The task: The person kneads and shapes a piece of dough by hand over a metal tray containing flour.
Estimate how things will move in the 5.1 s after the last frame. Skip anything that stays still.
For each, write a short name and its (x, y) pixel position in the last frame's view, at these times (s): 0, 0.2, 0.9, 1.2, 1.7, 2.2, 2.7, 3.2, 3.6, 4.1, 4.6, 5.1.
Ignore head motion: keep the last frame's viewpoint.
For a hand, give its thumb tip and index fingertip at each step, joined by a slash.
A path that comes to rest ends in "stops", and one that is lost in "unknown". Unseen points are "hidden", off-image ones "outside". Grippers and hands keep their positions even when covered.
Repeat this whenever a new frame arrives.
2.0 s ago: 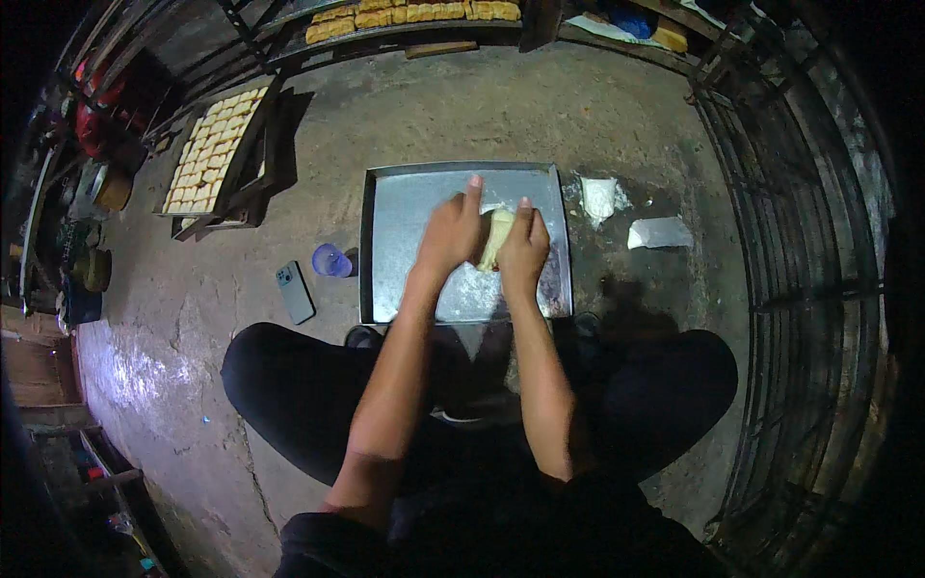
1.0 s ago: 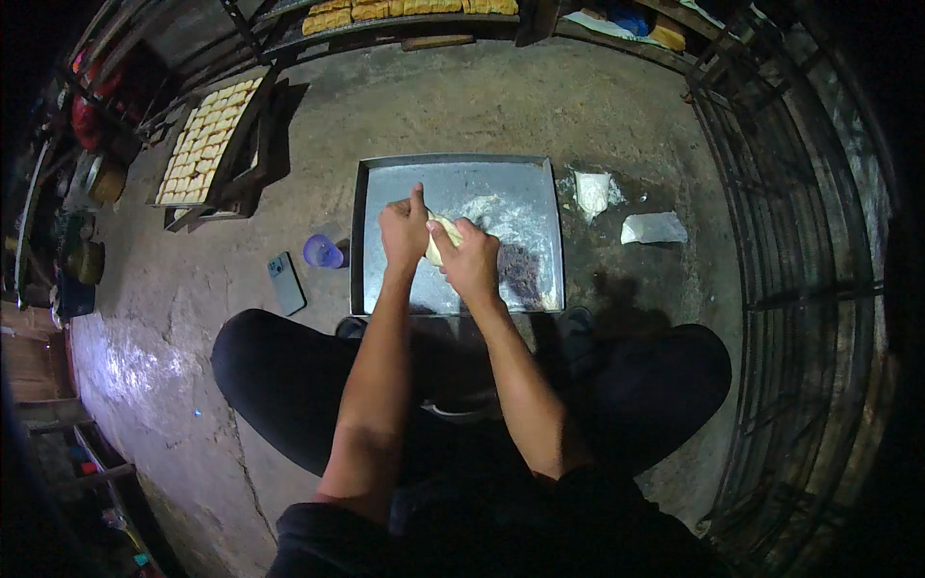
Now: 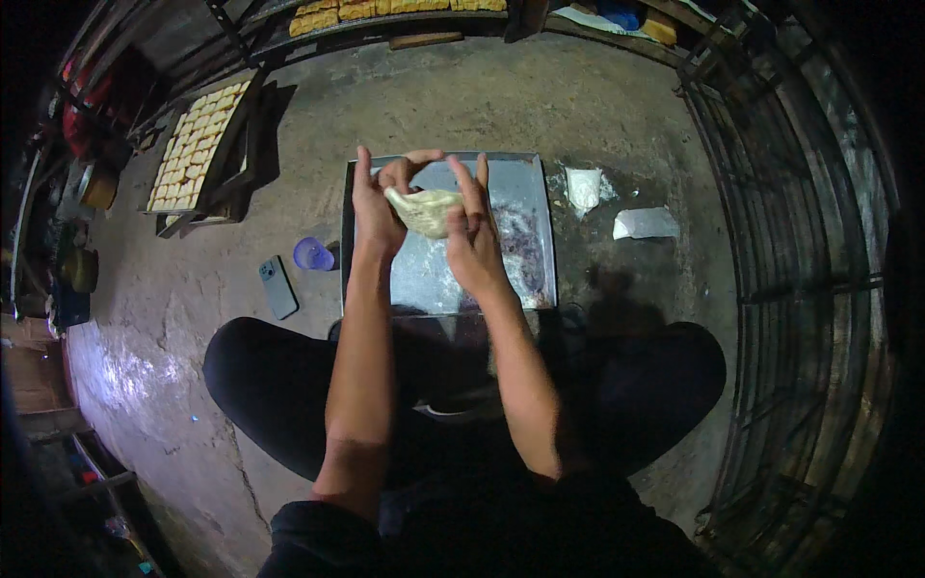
pale yellow lump of dough: (426, 212) (447, 228) (450, 234) (455, 227) (479, 269) (494, 238) (498, 202) (489, 220) (481, 231) (483, 225) (452, 227) (475, 234)
left hand: (358, 147)/(398, 189) (392, 146)/(459, 164) (416, 171)/(443, 203) (426, 189)/(455, 207) (494, 231)/(509, 247) (455, 189)/(485, 219) (451, 185)/(456, 180) (506, 209)/(471, 178) (458, 184)/(459, 141) (433, 185)/(490, 161) (414, 170)/(442, 194) (414, 185)/(461, 178)
right hand: (459, 203)/(458, 163) (529, 199)/(480, 152) (499, 201)/(469, 176) (461, 208)/(456, 207) (511, 195)/(489, 241) (563, 183)/(507, 203) (535, 188)/(514, 173) (525, 190)/(498, 222) (510, 187)/(481, 207) (513, 175)/(529, 159) (497, 198)/(469, 172) (499, 184)/(464, 220)

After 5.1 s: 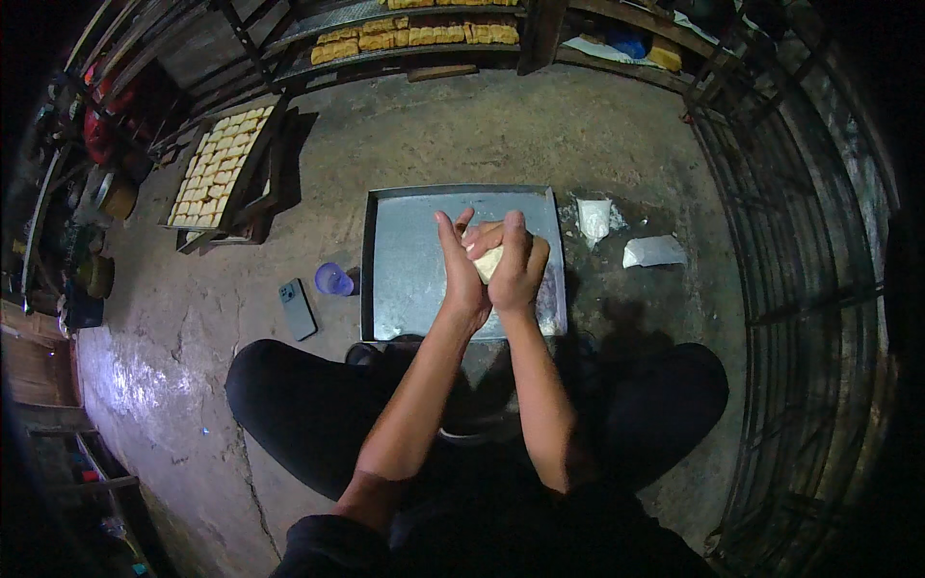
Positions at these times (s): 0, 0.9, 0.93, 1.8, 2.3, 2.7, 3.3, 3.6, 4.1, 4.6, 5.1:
pale yellow lump of dough: (488, 263) (486, 261) (488, 263) (430, 238) (487, 246) (442, 263) (452, 251) (482, 219) (464, 233) (461, 261) (447, 259)
left hand: (432, 217)/(475, 210) (433, 203)/(490, 182) (438, 205)/(497, 187) (400, 197)/(426, 220) (464, 213)/(476, 250) (421, 209)/(438, 246) (390, 193)/(442, 211) (434, 195)/(480, 204) (423, 199)/(443, 222) (429, 203)/(446, 241) (406, 187)/(430, 224)
right hand: (511, 217)/(478, 250) (535, 211)/(519, 194) (539, 209)/(524, 194) (462, 238)/(453, 215) (509, 220)/(494, 243) (458, 234)/(459, 259) (479, 226)/(474, 254) (513, 224)/(492, 231) (500, 222)/(482, 214) (482, 226)/(474, 246) (467, 233)/(464, 247)

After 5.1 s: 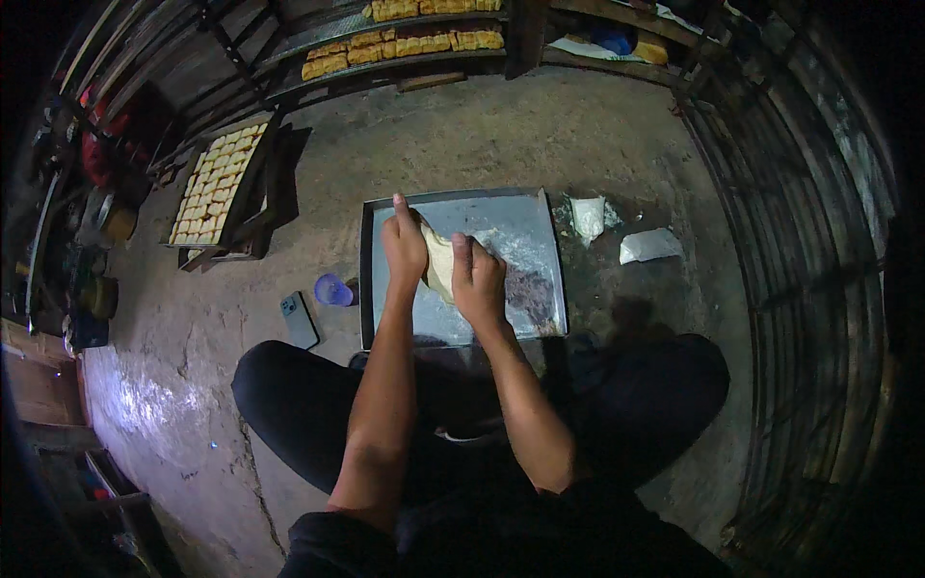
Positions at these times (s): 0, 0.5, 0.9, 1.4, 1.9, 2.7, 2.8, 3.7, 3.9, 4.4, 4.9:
pale yellow lump of dough: (439, 263) (452, 248) (459, 263) (449, 258) (418, 252) (469, 227) (470, 229) (452, 216) (441, 217) (442, 222) (430, 231)
left hand: (395, 196)/(421, 230) (422, 179)/(442, 208) (404, 200)/(426, 213) (422, 218)/(431, 245) (388, 198)/(395, 219) (414, 156)/(430, 195) (422, 156)/(434, 195) (422, 158)/(430, 161) (390, 149)/(402, 164) (327, 177)/(427, 145) (357, 230)/(419, 188)
right hand: (456, 236)/(455, 250) (478, 222)/(470, 211) (496, 224)/(481, 253) (463, 236)/(463, 256) (427, 242)/(445, 261) (530, 219)/(509, 207) (533, 218)/(517, 203) (483, 210)/(472, 214) (468, 213)/(470, 220) (496, 195)/(481, 210) (479, 220)/(498, 188)

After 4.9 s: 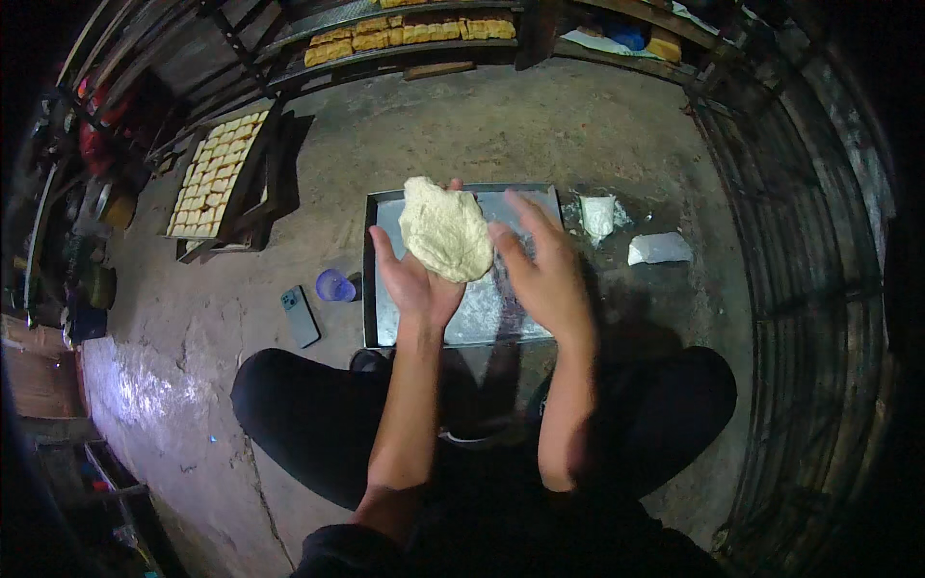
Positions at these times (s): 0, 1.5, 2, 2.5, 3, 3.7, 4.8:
pale yellow lump of dough: (445, 231) (475, 249) (440, 264) (487, 312) (475, 280) (474, 278) (427, 265)
left hand: (368, 227)/(435, 185) (375, 217)/(459, 191) (366, 231)/(424, 177) (419, 243)/(470, 219) (387, 237)/(469, 197) (372, 248)/(456, 194) (357, 207)/(366, 186)
right hand: (500, 225)/(521, 190) (531, 206)/(487, 218) (454, 260)/(484, 229) (437, 230)/(487, 176) (539, 231)/(574, 140) (528, 236)/(495, 224) (433, 256)/(472, 262)

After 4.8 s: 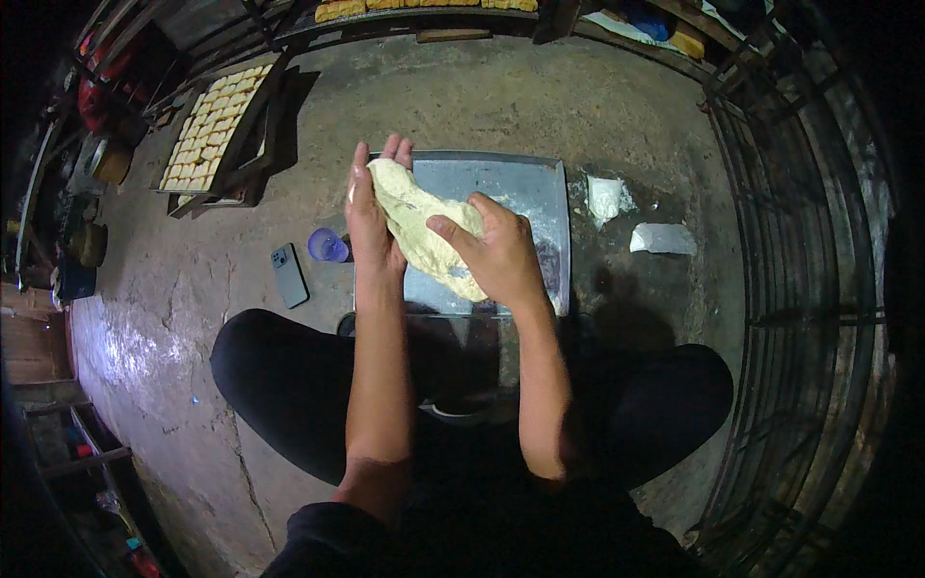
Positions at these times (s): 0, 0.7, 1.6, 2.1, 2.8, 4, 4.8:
pale yellow lump of dough: (425, 230) (489, 265) (451, 227) (514, 230) (451, 248) (541, 256) (463, 232)
left hand: (354, 164)/(366, 143) (472, 188)/(526, 206) (424, 178)/(446, 156) (512, 211)/(498, 178) (399, 185)/(420, 219) (502, 222)/(515, 289) (430, 179)/(452, 223)
right hand: (433, 220)/(473, 230) (565, 219)/(518, 197) (479, 213)/(471, 175) (542, 201)/(516, 218) (515, 213)/(494, 195) (591, 172)/(543, 220) (508, 187)/(475, 188)

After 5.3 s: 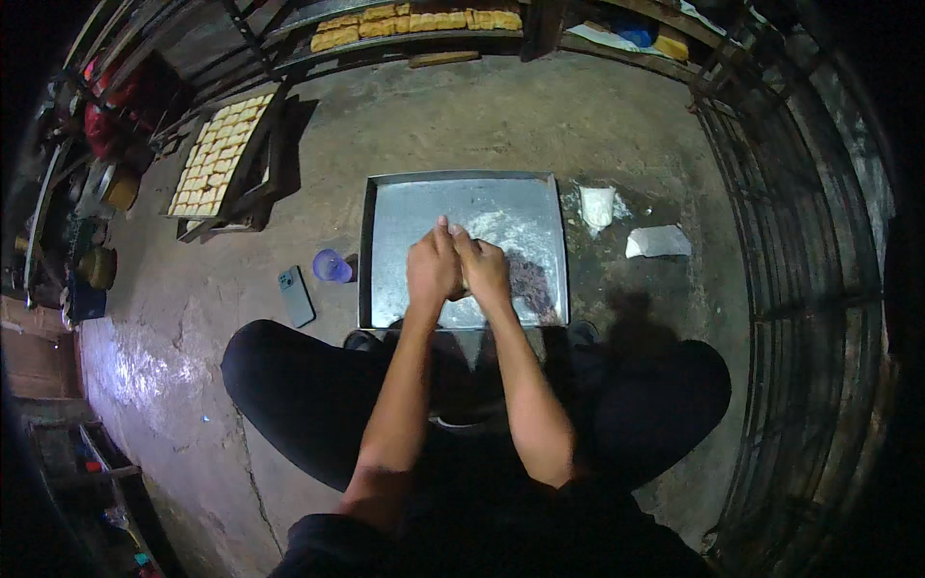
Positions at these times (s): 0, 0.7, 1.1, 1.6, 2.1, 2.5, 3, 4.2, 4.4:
pale yellow lump of dough: (458, 282) (430, 244) (432, 231) (454, 228) (461, 236) (481, 218) (506, 251) (439, 250) (426, 251)
left hand: (444, 219)/(451, 245) (410, 176)/(412, 208) (325, 166)/(348, 189) (401, 164)/(481, 147) (415, 178)/(448, 210) (426, 193)/(474, 207) (509, 245)/(490, 245) (411, 231)/(443, 250) (388, 221)/(417, 247)
right hand: (455, 229)/(462, 260) (424, 236)/(436, 249) (438, 219)/(446, 232) (495, 208)/(512, 184) (507, 209)/(503, 197) (518, 213)/(503, 191) (541, 215)/(524, 255) (459, 253)/(454, 253) (463, 248)/(473, 246)

